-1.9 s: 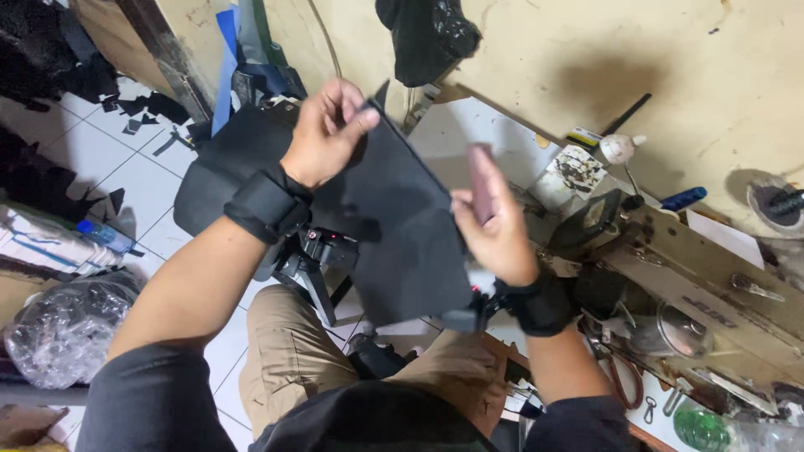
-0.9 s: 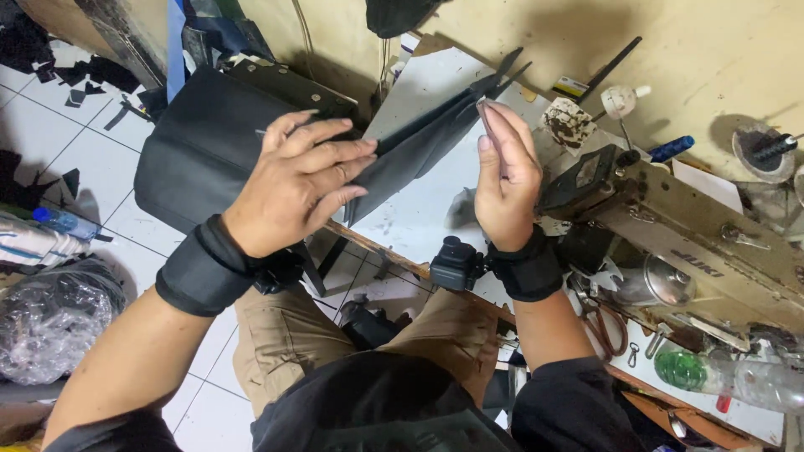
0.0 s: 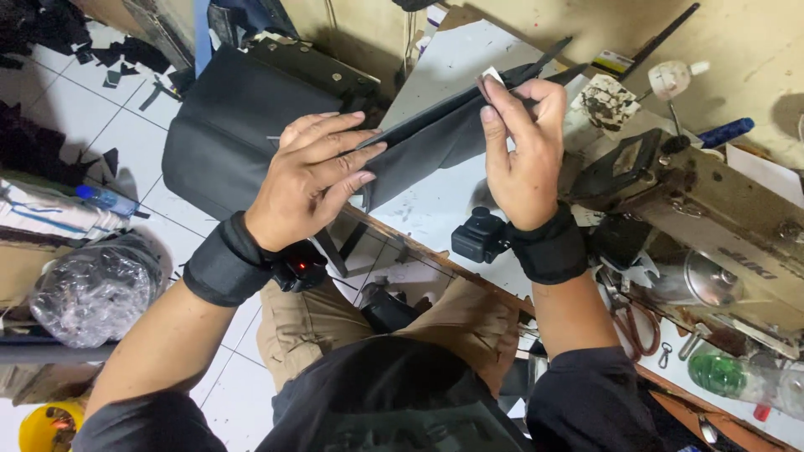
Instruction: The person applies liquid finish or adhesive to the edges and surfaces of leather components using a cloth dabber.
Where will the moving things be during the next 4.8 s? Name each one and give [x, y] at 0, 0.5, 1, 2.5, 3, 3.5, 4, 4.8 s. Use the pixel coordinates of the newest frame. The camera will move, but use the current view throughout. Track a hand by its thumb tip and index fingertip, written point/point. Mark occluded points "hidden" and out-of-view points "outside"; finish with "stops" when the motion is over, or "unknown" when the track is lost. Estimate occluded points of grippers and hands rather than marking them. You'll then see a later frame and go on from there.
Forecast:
black leather panel with strap: [433, 132] [432, 129] [437, 119] [421, 135] [398, 122] [416, 116] [417, 116] [431, 116]
small folded maroon dabber cloth: [490, 85] [454, 92] [412, 127] [385, 161] [408, 123] [391, 131] [393, 131] [411, 127]
right hand: [487, 109]/[490, 79] [441, 133]/[429, 100] [430, 151]/[410, 123] [408, 182]/[390, 151] [423, 148]/[407, 116] [410, 160]/[392, 131] [410, 164]/[388, 139] [444, 140]/[421, 111]

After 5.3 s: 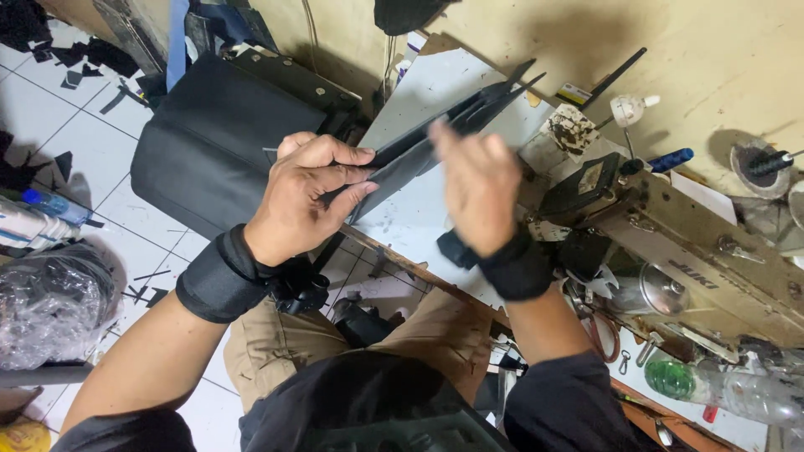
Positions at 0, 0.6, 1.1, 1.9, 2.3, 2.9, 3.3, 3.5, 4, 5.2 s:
black leather panel with strap: [421, 147] [414, 151] [416, 150] [424, 150] [425, 150] [428, 155] [432, 157] [433, 159] [437, 156] [438, 163]
small folded maroon dabber cloth: [438, 127] [443, 128] [447, 119] [393, 170] [463, 117] [474, 120] [475, 122] [465, 129] [498, 108] [502, 118]
right hand: [453, 143]/[439, 120] [450, 154]/[434, 128] [453, 138]/[442, 115] [410, 194]/[386, 173] [473, 143]/[456, 118] [486, 140]/[476, 115] [481, 147]/[473, 119] [475, 147]/[472, 118] [496, 128]/[493, 106] [501, 138]/[496, 120]

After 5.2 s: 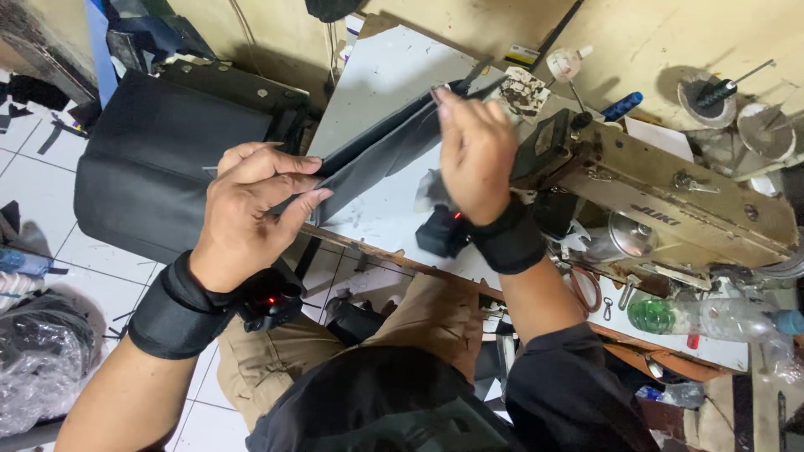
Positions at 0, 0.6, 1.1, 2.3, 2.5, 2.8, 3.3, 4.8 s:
black leather panel with strap: [381, 153] [385, 153] [380, 155] [375, 145] [387, 133] [387, 149] [388, 145] [396, 157]
small folded maroon dabber cloth: [440, 94] [442, 95] [428, 106] [348, 162] [347, 162] [414, 120] [443, 88] [452, 108]
left hand: [319, 200]/[320, 186] [321, 201]/[320, 187] [318, 196]/[322, 185] [315, 199]/[317, 186] [315, 199]/[319, 186] [316, 199]/[323, 187] [316, 200]/[324, 187] [318, 217]/[329, 204]
right hand: [442, 115]/[433, 96] [439, 119]/[433, 98] [419, 132]/[409, 107] [359, 184]/[340, 160] [367, 185]/[348, 163] [424, 148]/[408, 117] [447, 104]/[439, 86] [455, 128]/[449, 106]

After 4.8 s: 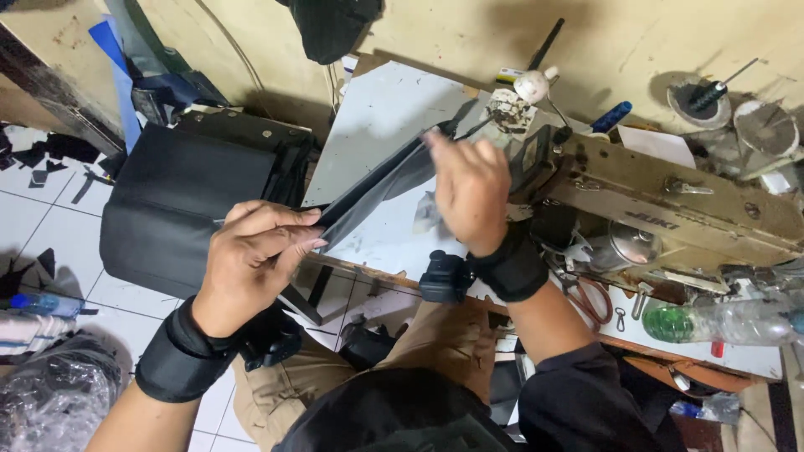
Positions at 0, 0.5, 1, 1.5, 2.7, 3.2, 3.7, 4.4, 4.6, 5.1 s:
black leather panel with strap: [379, 186] [373, 186] [370, 180] [330, 188] [325, 183] [364, 186] [383, 177] [366, 179] [363, 175] [361, 174]
small folded maroon dabber cloth: [431, 136] [456, 147] [455, 167] [460, 173] [325, 115] [429, 123] [438, 129] [400, 150] [394, 146] [325, 211]
left hand: [309, 248]/[318, 235] [320, 238]/[308, 219] [306, 217]/[294, 205] [206, 150]/[210, 175] [277, 221]/[287, 208] [313, 248]/[316, 228] [320, 255]/[336, 212] [325, 246]/[334, 205] [324, 244]/[329, 205] [322, 244]/[322, 208]
right hand: [435, 154]/[427, 134] [457, 166]/[453, 143] [456, 184]/[454, 160] [459, 194]/[460, 163] [329, 130]/[316, 98] [433, 134]/[428, 108] [440, 146]/[436, 120] [412, 166]/[400, 144] [403, 175]/[386, 157] [353, 217]/[332, 195]

